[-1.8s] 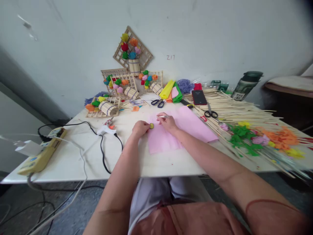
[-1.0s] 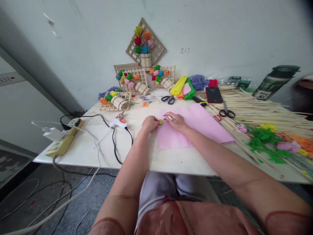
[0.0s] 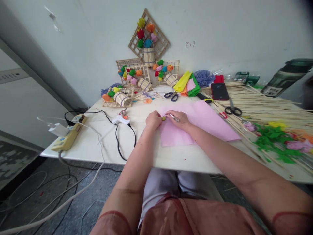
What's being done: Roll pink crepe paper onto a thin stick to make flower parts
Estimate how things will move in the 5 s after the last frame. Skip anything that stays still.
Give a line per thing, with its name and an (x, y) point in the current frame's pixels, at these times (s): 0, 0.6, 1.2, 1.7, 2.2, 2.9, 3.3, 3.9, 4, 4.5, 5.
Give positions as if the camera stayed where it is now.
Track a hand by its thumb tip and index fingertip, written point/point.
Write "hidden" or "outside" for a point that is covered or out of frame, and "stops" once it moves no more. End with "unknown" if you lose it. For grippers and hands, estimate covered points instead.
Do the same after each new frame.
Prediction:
white pen: (174, 117) (172, 119) (171, 121) (173, 119) (172, 118) (172, 117) (174, 115) (170, 117) (171, 118) (173, 117) (174, 104)
left hand: (163, 118)/(160, 118) (158, 116)/(156, 113) (165, 122)/(162, 113) (165, 121)/(161, 114) (165, 122)/(160, 114) (171, 128)/(166, 119) (171, 128)/(167, 120) (174, 127)/(168, 118) (174, 127)/(168, 118) stops

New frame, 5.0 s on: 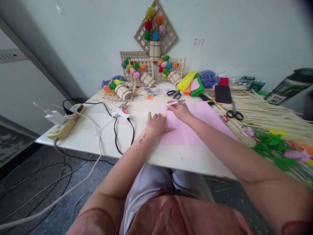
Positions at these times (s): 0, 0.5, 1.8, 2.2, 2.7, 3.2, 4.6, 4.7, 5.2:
white pen: (176, 102) (174, 102) (170, 103) stops
right hand: (167, 106)/(166, 104) (166, 106)/(167, 107) (163, 113)/(163, 114) stops

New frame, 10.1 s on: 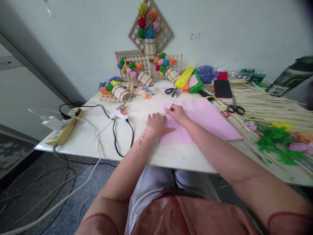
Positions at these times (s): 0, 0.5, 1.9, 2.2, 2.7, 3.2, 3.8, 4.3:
left hand: (175, 128)/(164, 116) (176, 128)/(164, 116) (167, 121)/(164, 117) (167, 122)/(164, 117) unknown

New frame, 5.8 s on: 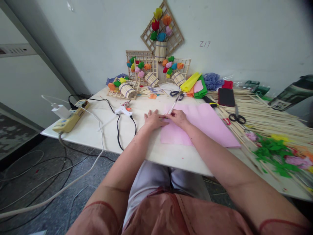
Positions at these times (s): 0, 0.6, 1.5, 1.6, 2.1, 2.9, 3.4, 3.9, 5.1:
white pen: (174, 104) (174, 104) (174, 104) (176, 104) (173, 106) (173, 106) (174, 106) (177, 112) (174, 123)

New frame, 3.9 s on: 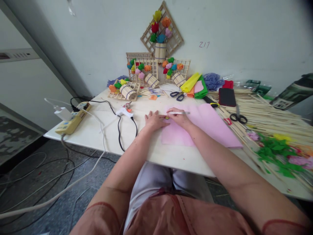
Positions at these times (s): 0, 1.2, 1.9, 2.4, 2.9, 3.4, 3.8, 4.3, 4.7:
white pen: (178, 113) (174, 123) (182, 119) stops
left hand: (170, 124)/(166, 117) (169, 123)/(162, 112) (169, 124)/(162, 112) unknown
right hand: (168, 114)/(166, 113) (170, 116)/(165, 117) (174, 116)/(172, 114) (175, 116)/(172, 116) (175, 116)/(171, 115) (175, 116)/(170, 115) (177, 114)/(174, 112) (174, 117)/(172, 113) (174, 117)/(172, 113)

